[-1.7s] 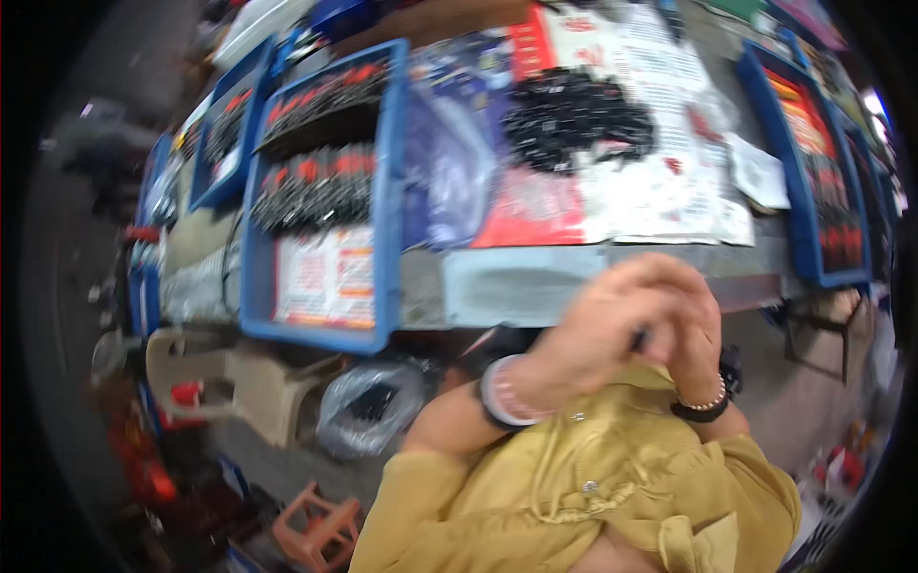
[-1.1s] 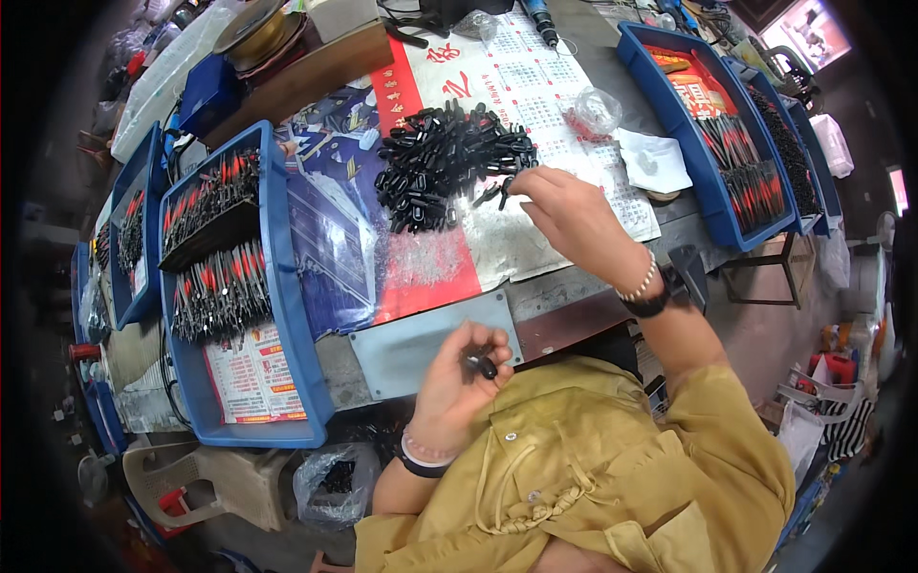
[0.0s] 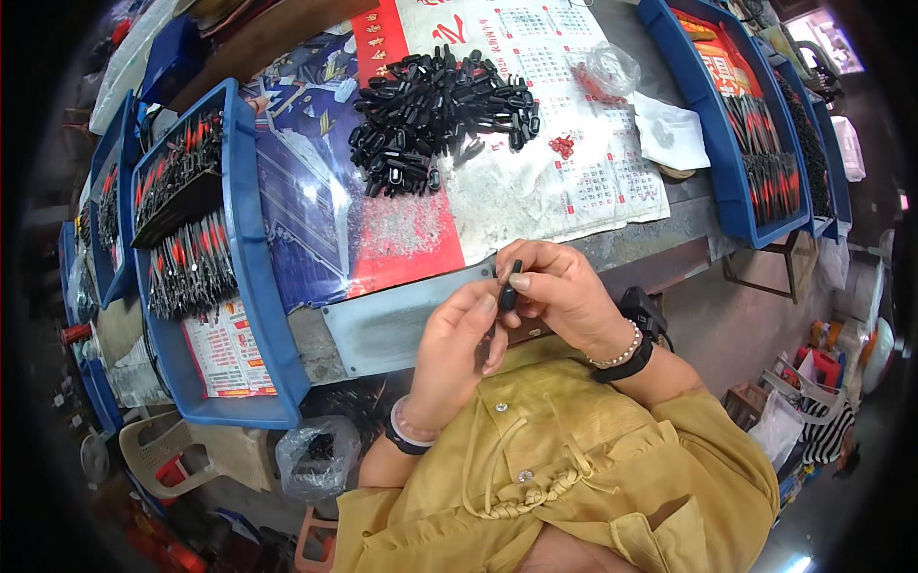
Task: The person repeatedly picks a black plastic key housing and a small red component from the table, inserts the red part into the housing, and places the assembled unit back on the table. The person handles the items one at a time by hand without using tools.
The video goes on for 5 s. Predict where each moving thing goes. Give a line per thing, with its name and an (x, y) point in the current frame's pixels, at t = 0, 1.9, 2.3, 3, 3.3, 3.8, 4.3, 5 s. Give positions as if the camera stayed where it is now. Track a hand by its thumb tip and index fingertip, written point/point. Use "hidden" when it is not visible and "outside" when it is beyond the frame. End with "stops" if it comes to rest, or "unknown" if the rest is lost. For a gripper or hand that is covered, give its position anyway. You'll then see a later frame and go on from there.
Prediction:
bunch of black plastic housings: (483, 351) (476, 357) (468, 349) (473, 364) (482, 367) (472, 365) (462, 363) (439, 357)
black plastic housing: (509, 289) (502, 314) (506, 315) (506, 330) (509, 328) (506, 325) (495, 324) (436, 325)
small red ring: hidden (580, 170) hidden hidden hidden (507, 318) (495, 330) hidden
left hand: (485, 299)/(506, 292) (495, 326)/(506, 318) (502, 331)/(499, 314) (504, 344)/(499, 323) (511, 345)/(502, 310) (504, 347)/(493, 322) (494, 344)/(477, 329) (429, 326)/(447, 325)
right hand: (516, 283)/(511, 282) (581, 159)/(583, 161) (520, 273)/(519, 275) (522, 314)/(517, 311) (525, 322)/(520, 315) (521, 327)/(520, 317) (512, 335)/(512, 328) (484, 173)/(473, 162)

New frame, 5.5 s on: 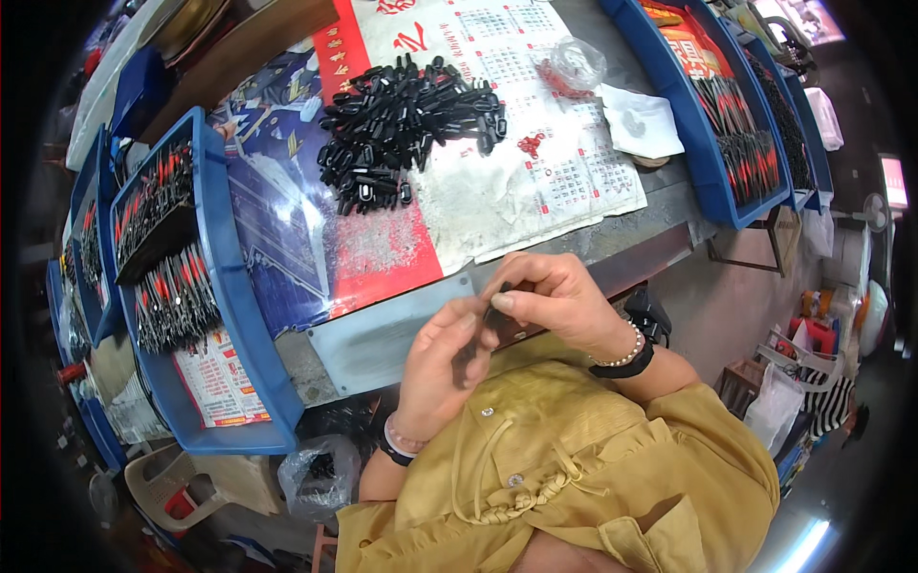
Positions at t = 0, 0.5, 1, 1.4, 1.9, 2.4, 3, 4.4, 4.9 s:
bunch of black plastic housings: (463, 361) (462, 338) (463, 373) (467, 369) (450, 362) (453, 369) (463, 377) (462, 382) (425, 382)
black plastic housing: (495, 301) (496, 316) (480, 326) (491, 328) (485, 335) (486, 345) (494, 343) (463, 334) (420, 345)
small red ring: hidden hidden hidden (511, 235) hidden hidden (498, 329) hidden hidden
left hand: (463, 316)/(480, 309) (488, 328)/(490, 322) (469, 336)/(489, 321) (479, 337)/(497, 320) (479, 347)/(491, 333) (476, 350)/(492, 344) (490, 362)/(483, 331) (448, 338)/(455, 320) (402, 340)/(432, 331)
right hand: (503, 297)/(492, 298) (509, 278)/(506, 276) (552, 170)/(557, 166) (531, 243)/(522, 234) (496, 302)/(486, 304) (504, 326)/(497, 322) (508, 342)/(512, 333) (486, 333)/(483, 324) (451, 152)/(440, 147)

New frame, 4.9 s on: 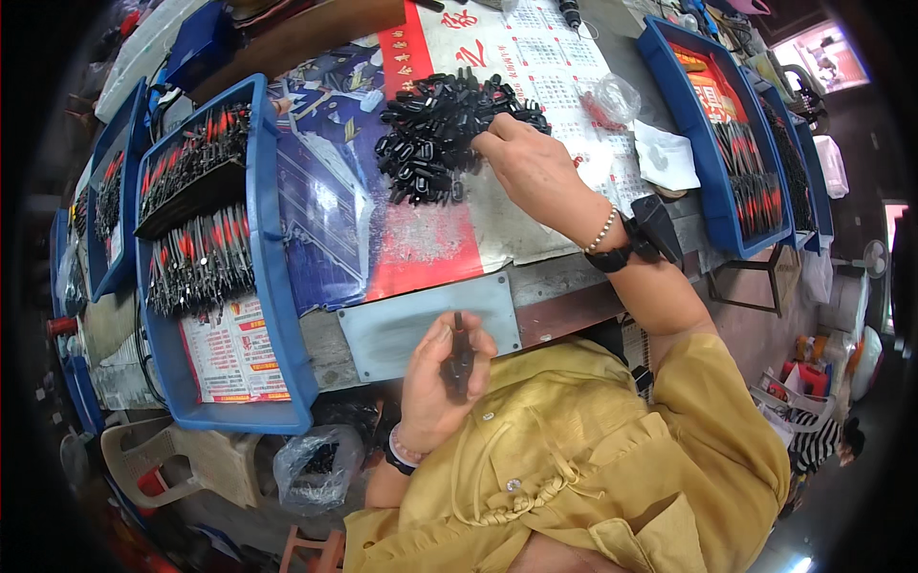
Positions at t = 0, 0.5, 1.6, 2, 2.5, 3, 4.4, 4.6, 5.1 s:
bunch of black plastic housings: (458, 371) (453, 377) (485, 334) (487, 336) (499, 329) (493, 339) (490, 358) (485, 357) (479, 351)
black plastic housing: (475, 152) (498, 224) (514, 319) (519, 323) (534, 312) (528, 320) (522, 333) (517, 330) (516, 327)
small red ring: hidden hidden hidden (579, 162) hidden hidden hidden (519, 319) (516, 323)
left hand: (441, 327)/(470, 322) (447, 325)/(461, 347) (510, 328)/(512, 320) (513, 335)/(514, 325) (526, 325)/(530, 310) (517, 330)/(527, 325) (515, 348)/(510, 316) (510, 350)/(505, 322) (503, 341)/(496, 326)
right hand: (502, 161)/(493, 156) (506, 236)/(498, 225) (595, 165)/(591, 153) (589, 165)/(593, 164) (573, 264)/(566, 260) (544, 286)/(533, 285) (533, 334)/(538, 322) (529, 339)/(536, 329) (533, 332)/(534, 322)

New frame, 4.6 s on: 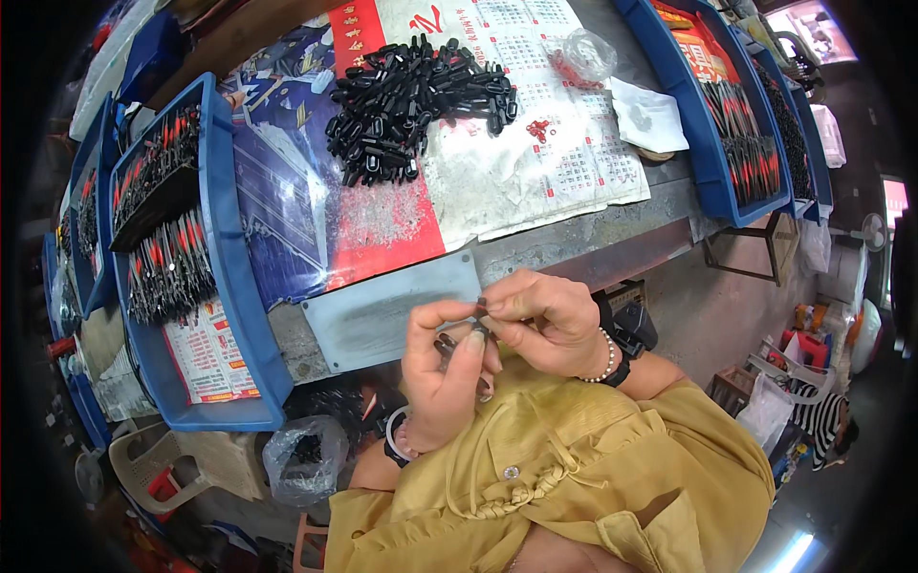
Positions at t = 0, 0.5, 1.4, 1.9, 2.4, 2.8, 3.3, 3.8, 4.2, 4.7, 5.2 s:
bunch of black plastic housings: (446, 345) (441, 339) (343, 482) hidden hidden hidden hidden hidden hidden hidden hidden
black plastic housing: (479, 315) (478, 311) (320, 458) hidden hidden hidden hidden hidden hidden hidden hidden
black plastic housing: hidden hidden hidden hidden hidden (481, 110) (463, 271) (458, 277) (455, 283) (465, 278) (475, 280)
left hand: (473, 337)/(467, 306) (466, 327)/(459, 311) (310, 465)/(313, 448) (294, 486)/(299, 451) (419, 314)/(426, 298) (455, 293)/(463, 277) (484, 289)/(464, 248) (457, 278)/(454, 260) (458, 290)/(463, 272) (462, 293)/(470, 269) unknown
right hand: (493, 325)/(499, 314) (498, 317)/(496, 306) (345, 457)/(336, 446) (383, 443)/(368, 433) (522, 189)/(517, 174) (489, 137)/(498, 124) (479, 255)/(465, 240) (482, 262)/(481, 256) (550, 207)/(541, 200) (559, 136)/(564, 133) (558, 138)/(562, 131)

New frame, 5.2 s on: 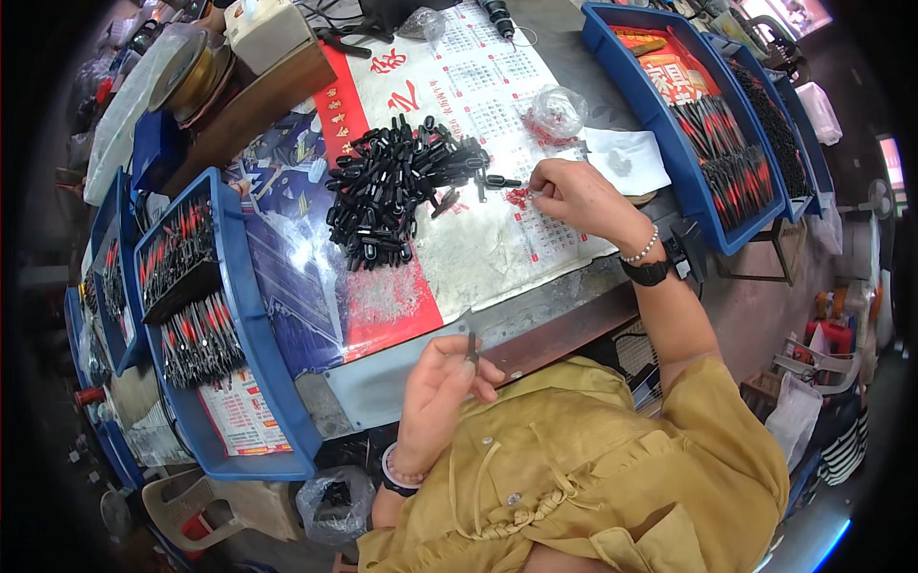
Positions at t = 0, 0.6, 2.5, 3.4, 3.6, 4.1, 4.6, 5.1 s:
black plastic housing: (469, 349) (479, 351) (429, 373) (419, 361) (417, 358) (466, 365) (467, 373) (456, 373)
black plastic housing: (501, 182) (501, 182) (501, 182) (501, 182) (501, 182) (501, 182) (501, 182) (509, 212)
small red ring: hidden (529, 258) hidden hidden hidden (466, 358) hidden hidden
right hand: (539, 199)/(542, 190) (536, 261)/(532, 252) (445, 356)/(438, 351) (425, 318)/(421, 312) (443, 356)/(437, 348) (490, 365)/(484, 360) (513, 265)/(511, 248) (509, 227)/(513, 218)

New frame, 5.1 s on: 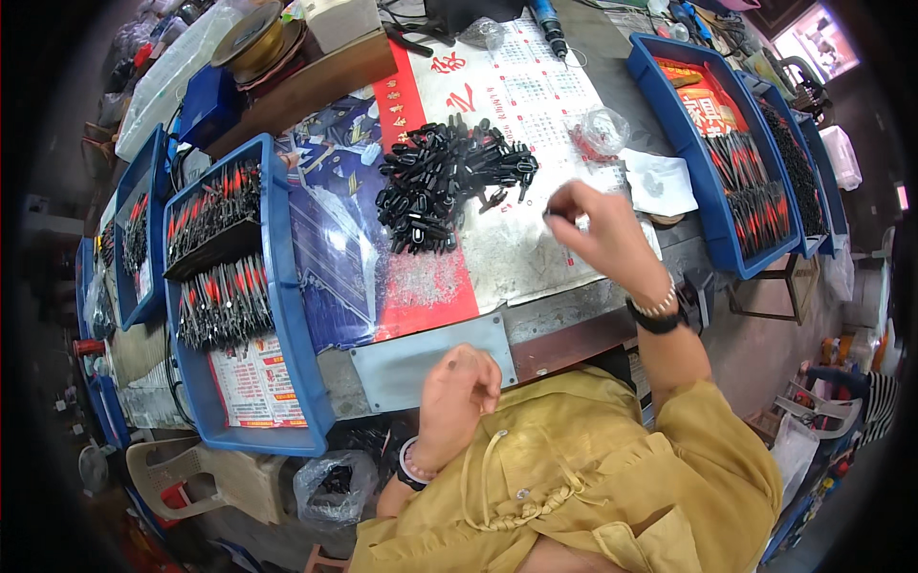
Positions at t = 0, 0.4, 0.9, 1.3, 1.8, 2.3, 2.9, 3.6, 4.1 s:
black plastic housing: (488, 361) (479, 360) (469, 359) (453, 369) (476, 365) (474, 376) (475, 384) stops
black plastic housing: (554, 215) (513, 346) (506, 347) (491, 352) (511, 345) (511, 355) (511, 362) (503, 360) (499, 359)
small red ring: hidden hidden hidden hidden (521, 316) hidden hidden hidden (506, 355)
left hand: (470, 361)/(486, 366) (513, 356)/(513, 340) (492, 352)/(508, 345) (480, 361)/(494, 348) (505, 358)/(507, 346) (502, 372)/(502, 357) (499, 378)/(501, 364) (505, 378)/(500, 348) (497, 372)/(491, 350)
right hand: (553, 229)/(556, 222) (519, 338)/(523, 336) (548, 215)/(550, 212) (543, 208)/(547, 205) (533, 314)/(524, 309) (527, 335)/(515, 331) (522, 338)/(513, 337) (519, 359)/(520, 346) (512, 366)/(516, 353)

